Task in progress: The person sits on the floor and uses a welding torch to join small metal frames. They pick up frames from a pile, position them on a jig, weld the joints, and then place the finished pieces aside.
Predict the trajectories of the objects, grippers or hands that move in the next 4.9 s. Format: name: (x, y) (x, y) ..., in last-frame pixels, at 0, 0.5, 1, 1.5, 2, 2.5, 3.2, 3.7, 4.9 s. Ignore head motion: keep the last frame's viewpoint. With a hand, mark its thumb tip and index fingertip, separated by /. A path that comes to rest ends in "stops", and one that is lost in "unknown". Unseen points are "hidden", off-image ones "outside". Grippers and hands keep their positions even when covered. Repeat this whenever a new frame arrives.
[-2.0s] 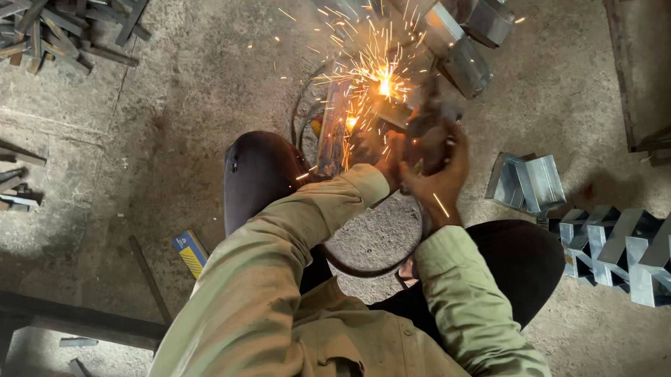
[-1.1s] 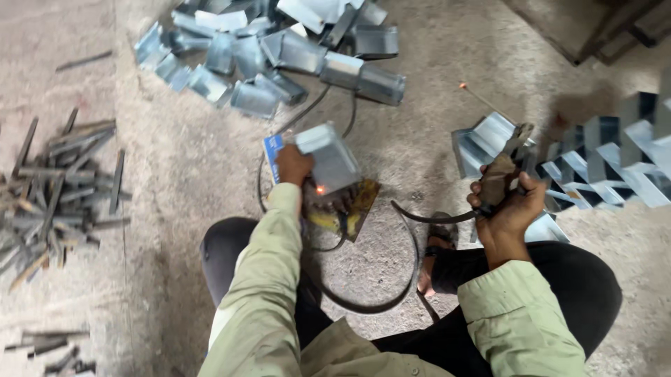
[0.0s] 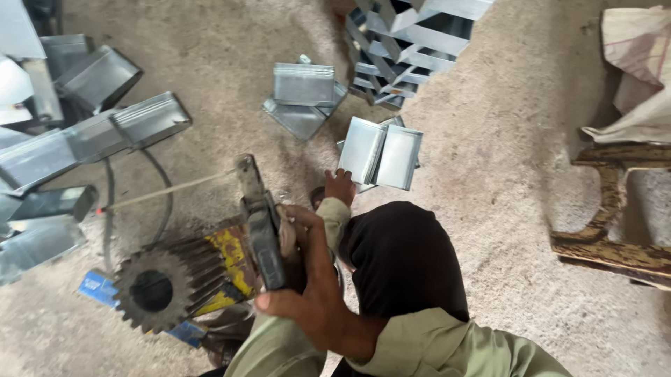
welding electrode holder with cable: (265, 232) (264, 256) (218, 282) (184, 316) (184, 314) (184, 310) (186, 307) (182, 299) outside
galvanized sheet metal frame: (361, 150) (209, 229) (137, 312) (143, 327) outside stops
left hand: (353, 196)/(354, 188) (226, 234)/(186, 215) (162, 330)/(117, 330) (156, 346)/(113, 333) outside outside outside outside outside
right hand: (263, 298)/(281, 211) (260, 298)/(274, 221) (215, 310)/(225, 260) (197, 340)/(182, 304) (194, 337)/(179, 300) (198, 333)/(180, 295) (198, 332)/(175, 310) (188, 327)/(182, 285) outside

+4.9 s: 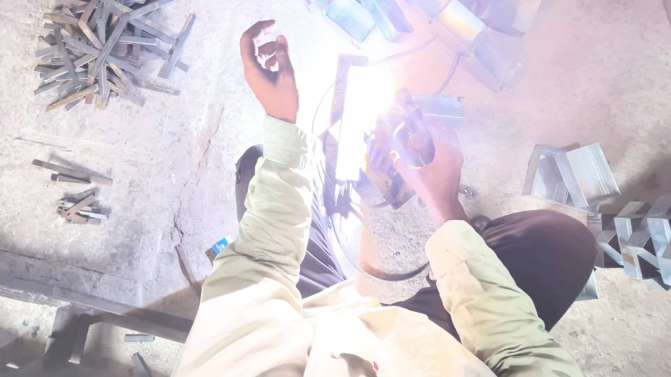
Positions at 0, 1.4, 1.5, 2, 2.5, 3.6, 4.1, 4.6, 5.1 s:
welding electrode holder with cable: (412, 131) (514, 127) (512, 128) (502, 130) (490, 128) (505, 113) (409, 120) (403, 118) (404, 113)
galvanized sheet metal frame: (419, 109) (394, 95) (390, 98) (406, 88) (417, 86) (412, 84) (418, 97) (419, 99) (421, 93)
left hand: (281, 40)/(270, 26) (390, 123)/(391, 118) (396, 108)/(396, 90) (396, 96)/(401, 87) (403, 117)/(410, 98) (413, 120)/(406, 115) (408, 136)/(424, 132) (395, 130)/(420, 128) (400, 137)/(425, 135)
right hand: (396, 156)/(417, 114) (473, 137)/(534, 121) (473, 140)/(536, 122) (465, 143)/(519, 124) (462, 148)/(510, 120) (468, 127)/(523, 107) (391, 142)/(420, 102) (389, 142)/(414, 100) (390, 137)/(408, 99)

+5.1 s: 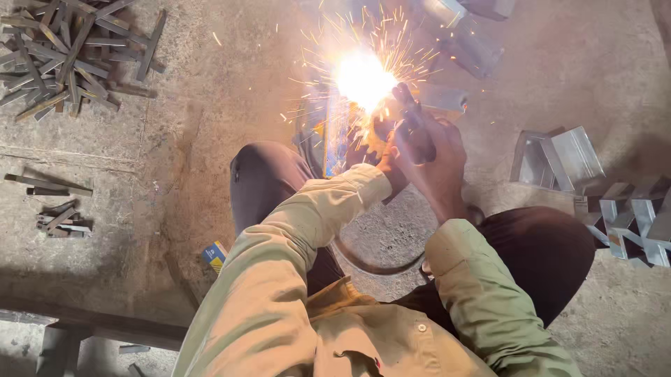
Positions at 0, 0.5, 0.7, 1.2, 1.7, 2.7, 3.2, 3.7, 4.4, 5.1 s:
welding electrode holder with cable: (413, 126) (447, 114) (483, 112) (617, 179) (658, 219) outside outside (555, 250) (510, 223) (517, 223)
galvanized sheet metal frame: (424, 101) (406, 101) (404, 100) (419, 78) hidden hidden hidden hidden hidden hidden
galvanized sheet metal frame: hidden hidden hidden hidden outside (600, 222) outside (433, 220) (459, 212) (481, 239)
left hand: (400, 143)/(425, 142) (414, 163)/(416, 140) (412, 122)/(414, 99) (397, 67)/(400, 46) (538, 103)/(536, 108) (508, 216)/(519, 216) (507, 204)/(540, 173) (412, 185)/(437, 150) (436, 168)/(437, 128) (386, 95)/(380, 80)
right hand: (398, 149)/(418, 112) (420, 134)/(465, 101) (454, 122)/(506, 98) (588, 181)/(644, 173) (655, 221)/outside outside outside (522, 250)/(574, 230) (483, 236)/(535, 206) (484, 233)/(543, 209)

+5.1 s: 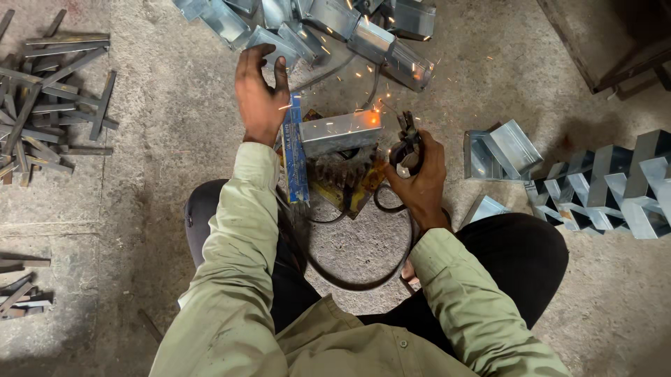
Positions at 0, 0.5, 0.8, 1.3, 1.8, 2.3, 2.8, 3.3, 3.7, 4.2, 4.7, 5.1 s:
welding electrode holder with cable: (407, 147) (404, 145) (405, 146) (409, 139) (411, 139) (408, 142) (409, 143) (364, 152) (348, 156) (351, 155) (366, 147) (439, 130)
left hand: (280, 58)/(272, 47) (280, 58)/(274, 48) (281, 59)/(275, 49) (275, 57)/(271, 49) (263, 52)/(255, 42) (263, 53)/(252, 41) (263, 54)/(254, 42) (252, 59)/(237, 52) (247, 62)/(228, 53) (253, 63)/(237, 57) unknown
right hand: (387, 163)/(419, 130) (386, 166)/(415, 131) (390, 158)/(405, 137) (391, 159)/(422, 126) (392, 158)/(423, 127) (391, 160)/(420, 129) (399, 151)/(419, 129) (354, 172)/(371, 135) (340, 177)/(352, 139) (341, 177)/(351, 138) (348, 167)/(367, 134) (420, 140)/(457, 117)

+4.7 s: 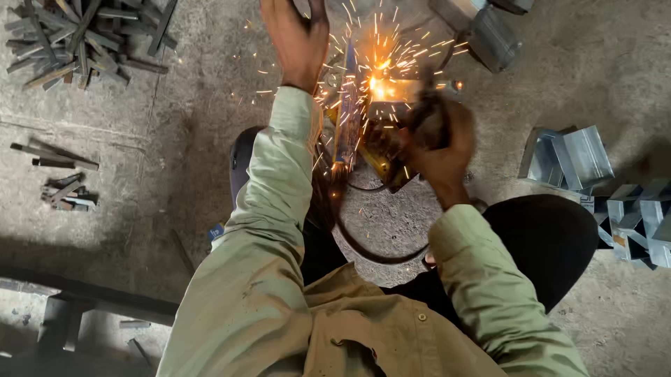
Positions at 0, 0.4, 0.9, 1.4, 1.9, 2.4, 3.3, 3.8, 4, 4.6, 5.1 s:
welding electrode holder with cable: (427, 113) (511, 109) (528, 114) (526, 118) (506, 115) (495, 110) (495, 109) (491, 136) (505, 112) (496, 107) (501, 106)
galvanized sheet metal frame: (413, 92) (408, 90) (418, 59) (421, 94) (455, 52) (459, 54) (456, 56) (458, 53) (458, 52) (450, 54) (451, 53)
right hand: (400, 132)/(433, 98) (485, 116)/(537, 97) (497, 124)/(557, 105) (492, 125)/(549, 105) (476, 128)/(527, 103) (465, 126)/(509, 98) (466, 122)/(513, 97) (506, 120)/(506, 117) (486, 119)/(524, 101) (470, 122)/(515, 96) (475, 121)/(512, 91)

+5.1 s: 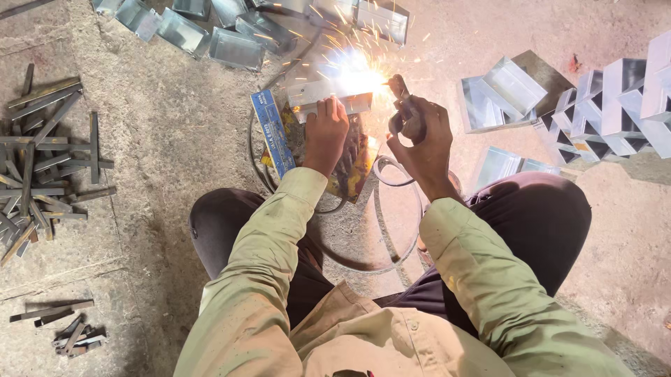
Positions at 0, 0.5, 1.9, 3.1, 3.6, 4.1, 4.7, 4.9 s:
welding electrode holder with cable: (408, 113) (428, 105) (320, 140) (325, 138) (327, 145) (379, 106) (487, 125) (553, 137)
galvanized sheet metal frame: (329, 98) (331, 97) (338, 99) (348, 97) (349, 100) (344, 109) (345, 118) (362, 106)
left hand: (333, 118)/(334, 100) (341, 117)/(333, 104) (353, 133)/(362, 115) (379, 139)/(375, 121) (377, 140)/(368, 122) (366, 143)/(356, 123) (351, 120)/(351, 114) (346, 112)/(346, 107)
right hand: (394, 133)/(409, 98) (411, 120)/(440, 92) (327, 171)/(311, 139) (325, 164)/(327, 124) (327, 168)/(330, 128) (371, 130)/(401, 95) (523, 115)/(482, 105) (595, 131)/(546, 117)

